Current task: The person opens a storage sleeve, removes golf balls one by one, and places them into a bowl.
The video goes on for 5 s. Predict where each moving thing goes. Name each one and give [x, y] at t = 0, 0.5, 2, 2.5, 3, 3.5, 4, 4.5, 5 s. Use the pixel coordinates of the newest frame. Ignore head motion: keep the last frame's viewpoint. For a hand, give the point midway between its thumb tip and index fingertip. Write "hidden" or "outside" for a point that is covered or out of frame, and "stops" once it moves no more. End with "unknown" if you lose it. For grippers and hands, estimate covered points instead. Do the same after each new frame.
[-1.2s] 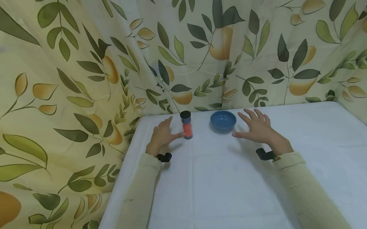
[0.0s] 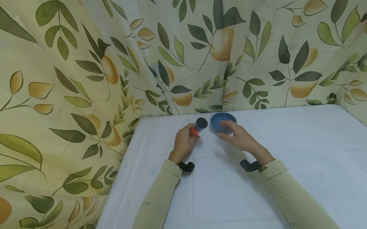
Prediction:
clear plastic tube: [197, 129] [206, 133] [206, 136] [203, 133] [203, 132] [203, 133] stops
black round cap: [201, 123] [215, 128] [218, 134] [221, 130] [218, 138] [222, 142] [220, 143] stops
blue golf ball: [198, 127] [209, 131] [212, 136] [209, 132] [209, 131] [209, 131] [209, 131] [210, 132] [213, 133]
orange golf ball: [194, 131] [201, 134] [203, 137] [200, 134] [199, 133] [199, 135] [200, 134] stops
left hand: [204, 132] [210, 135] [211, 140] [208, 136] stops
right hand: [225, 129] [221, 130] [224, 135] [226, 131] [223, 139] [229, 142] [228, 143] [228, 141] [226, 132]

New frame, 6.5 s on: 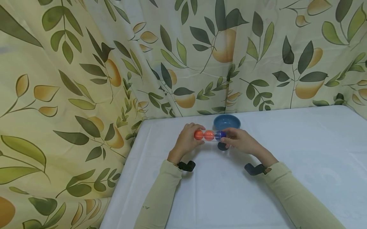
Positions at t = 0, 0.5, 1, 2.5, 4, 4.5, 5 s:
blue golf ball: [221, 135] [217, 135] [224, 134] [227, 126] [227, 121] [227, 124] [221, 124]
orange golf ball: [209, 135] [205, 134] [211, 134] [203, 132] stops
right hand: [227, 137] [227, 137] [227, 136] [238, 127] [238, 122] [238, 124] [241, 123]

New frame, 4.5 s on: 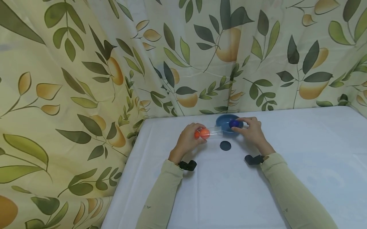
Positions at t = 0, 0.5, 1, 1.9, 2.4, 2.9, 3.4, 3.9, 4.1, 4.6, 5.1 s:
blue golf ball: [235, 125] [227, 126] stops
orange golf ball: [205, 134] [205, 133] [205, 133] [204, 133] [205, 133] [206, 134] [216, 135] [222, 134] [223, 134] [224, 134] [226, 133]
orange golf ball: [197, 134] [198, 135] [197, 134] [196, 133] [197, 134] [199, 134] [204, 134] [211, 134] [211, 134] [213, 134] [201, 134]
right hand: [241, 124] [244, 123] [245, 121] [234, 133] [230, 135] [230, 135] [228, 136] [229, 136] [229, 136] [231, 135] [232, 134]

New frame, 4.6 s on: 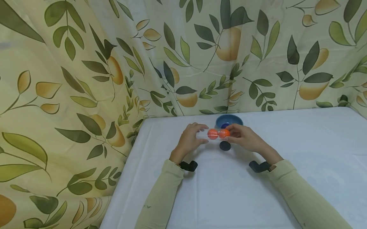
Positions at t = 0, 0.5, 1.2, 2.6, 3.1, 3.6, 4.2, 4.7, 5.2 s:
orange golf ball: [224, 134] [226, 133] [229, 128] [240, 122] [240, 123] [238, 121] [236, 122] stops
orange golf ball: [213, 134] [200, 134] [197, 133] stops
right hand: [231, 135] [232, 134] [236, 129] [245, 122] [246, 123] [243, 121] [242, 121] stops

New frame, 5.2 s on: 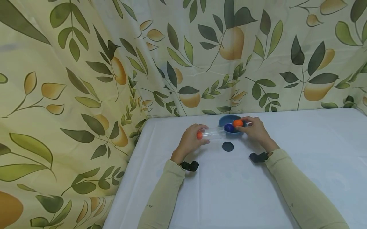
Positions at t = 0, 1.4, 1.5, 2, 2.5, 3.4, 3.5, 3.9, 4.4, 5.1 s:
orange golf ball: [200, 135] [198, 134] [198, 134] [198, 134] [199, 134] [224, 136] [225, 136] [226, 136] [227, 134] [229, 132]
right hand: [244, 124] [234, 131] [232, 132] [232, 133] [231, 135] [230, 137] [231, 136] [231, 136] [232, 134] [235, 132]

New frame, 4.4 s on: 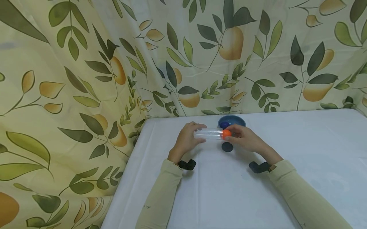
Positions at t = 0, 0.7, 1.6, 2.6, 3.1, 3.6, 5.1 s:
orange golf ball: [227, 134] [228, 132] [238, 126] [242, 124] [240, 125] [241, 122] [233, 124]
right hand: [231, 135] [234, 132] [243, 126] [248, 124] [246, 124] [247, 122] [248, 130]

